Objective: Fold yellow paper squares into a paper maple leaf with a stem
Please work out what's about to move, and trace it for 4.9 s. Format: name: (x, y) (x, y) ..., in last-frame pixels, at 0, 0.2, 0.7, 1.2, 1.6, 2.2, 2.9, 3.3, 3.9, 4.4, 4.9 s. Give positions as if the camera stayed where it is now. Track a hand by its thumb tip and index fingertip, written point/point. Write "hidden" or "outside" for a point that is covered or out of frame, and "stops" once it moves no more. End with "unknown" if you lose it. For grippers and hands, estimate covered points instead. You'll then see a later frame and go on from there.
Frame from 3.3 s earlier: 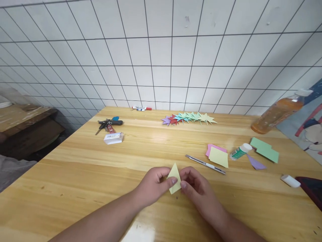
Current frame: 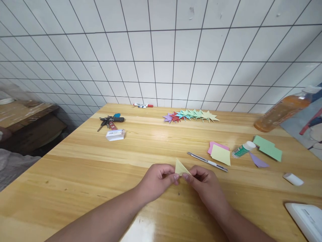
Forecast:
folded yellow paper: (181, 169) (179, 166) (176, 168) (180, 167) (182, 169) (185, 166) (182, 180) (179, 182) (180, 174) (181, 175) (180, 172)
left hand: (180, 175)/(179, 184) (178, 171)/(178, 182) (179, 173)/(179, 181) (179, 175)/(180, 181) (178, 176)/(177, 185) (174, 166)/(176, 169) (176, 184)/(173, 188) (179, 184)/(176, 191) (177, 172)/(177, 181) (176, 173)/(179, 180) (175, 170)/(177, 178)
right hand: (182, 174)/(186, 182) (183, 173)/(181, 173) (181, 174)/(184, 180) (183, 173)/(187, 180) (182, 174)/(188, 181) (186, 170)/(192, 179) (185, 172)/(191, 181) (186, 172)/(188, 180) (183, 175)/(185, 180) (182, 178)/(183, 178) (184, 175)/(179, 170)

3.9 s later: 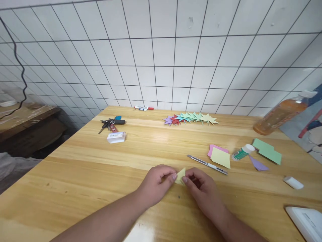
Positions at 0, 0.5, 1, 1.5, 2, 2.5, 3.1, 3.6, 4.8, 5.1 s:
left hand: (178, 174)/(178, 183) (177, 175)/(179, 183) (176, 172)/(177, 181) (178, 181)/(180, 172) (175, 180)/(180, 178) (178, 178)/(181, 173) (180, 177)/(179, 171) (180, 176)/(180, 170) (182, 181)/(179, 178) unknown
right hand: (184, 177)/(185, 182) (182, 181)/(183, 181) (184, 178)/(179, 172) (182, 185)/(175, 184) (183, 179)/(178, 179) (181, 185)/(177, 172) (189, 183)/(176, 180) (188, 181)/(180, 181) (183, 176)/(184, 182) (182, 178)/(186, 185)

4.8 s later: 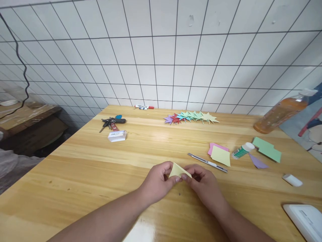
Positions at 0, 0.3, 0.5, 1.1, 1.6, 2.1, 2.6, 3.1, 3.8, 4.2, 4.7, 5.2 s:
folded yellow paper: (178, 171) (178, 172) (178, 172) (178, 171) (180, 170) (182, 180) (181, 181) (179, 175) (181, 190) (181, 175) (182, 176) (180, 169)
right hand: (183, 173)/(184, 179) (182, 175)/(186, 182) (184, 176)/(183, 176) (185, 172)/(185, 180) (182, 175)/(183, 182) (183, 176)/(185, 182) (189, 170)/(192, 179) (189, 170)/(191, 174) (182, 182)/(182, 184) (183, 178)/(182, 175) (185, 175)/(189, 179) (183, 177)/(189, 161)

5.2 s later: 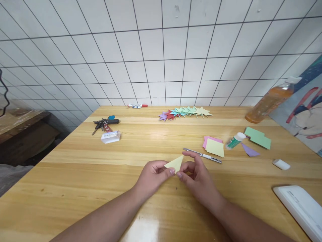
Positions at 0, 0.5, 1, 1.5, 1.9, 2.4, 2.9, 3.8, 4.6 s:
right hand: (178, 172)/(183, 156) (184, 177)/(174, 171) (180, 176)/(176, 177) (178, 170)/(180, 173) (178, 167)/(182, 173) (177, 167)/(181, 172) (177, 167)/(181, 173) (176, 168)/(179, 175) (176, 171)/(184, 176)

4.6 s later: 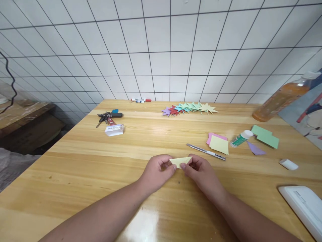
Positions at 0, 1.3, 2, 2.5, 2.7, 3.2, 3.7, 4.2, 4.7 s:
folded yellow paper: (180, 162) (181, 171) (179, 173) (178, 174) (179, 170) (178, 173) (177, 174) (177, 174) (178, 168)
right hand: (180, 165)/(187, 171) (181, 166)/(179, 167) (182, 167)/(178, 169) (184, 170)/(177, 171) (185, 166)/(179, 162) (178, 168)/(180, 174) (180, 167)/(178, 173) (179, 167)/(179, 173) (182, 163)/(183, 171)

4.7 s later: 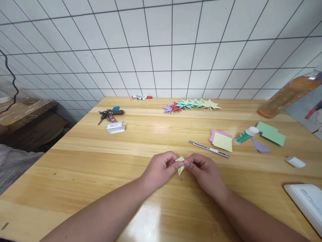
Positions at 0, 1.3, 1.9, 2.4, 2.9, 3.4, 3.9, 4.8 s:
left hand: (183, 163)/(179, 167) (187, 169)/(183, 177) (186, 172)/(180, 178) (185, 165)/(182, 166) (182, 163)/(181, 166) (183, 166)/(181, 167) (181, 165)/(179, 167) (180, 159)/(177, 158)
right hand: (184, 160)/(185, 168) (189, 156)/(188, 156) (187, 158)/(192, 167) (185, 162)/(185, 161) (186, 163)/(185, 160) (186, 163)/(185, 161) (187, 162)/(183, 152) (191, 165)/(179, 160)

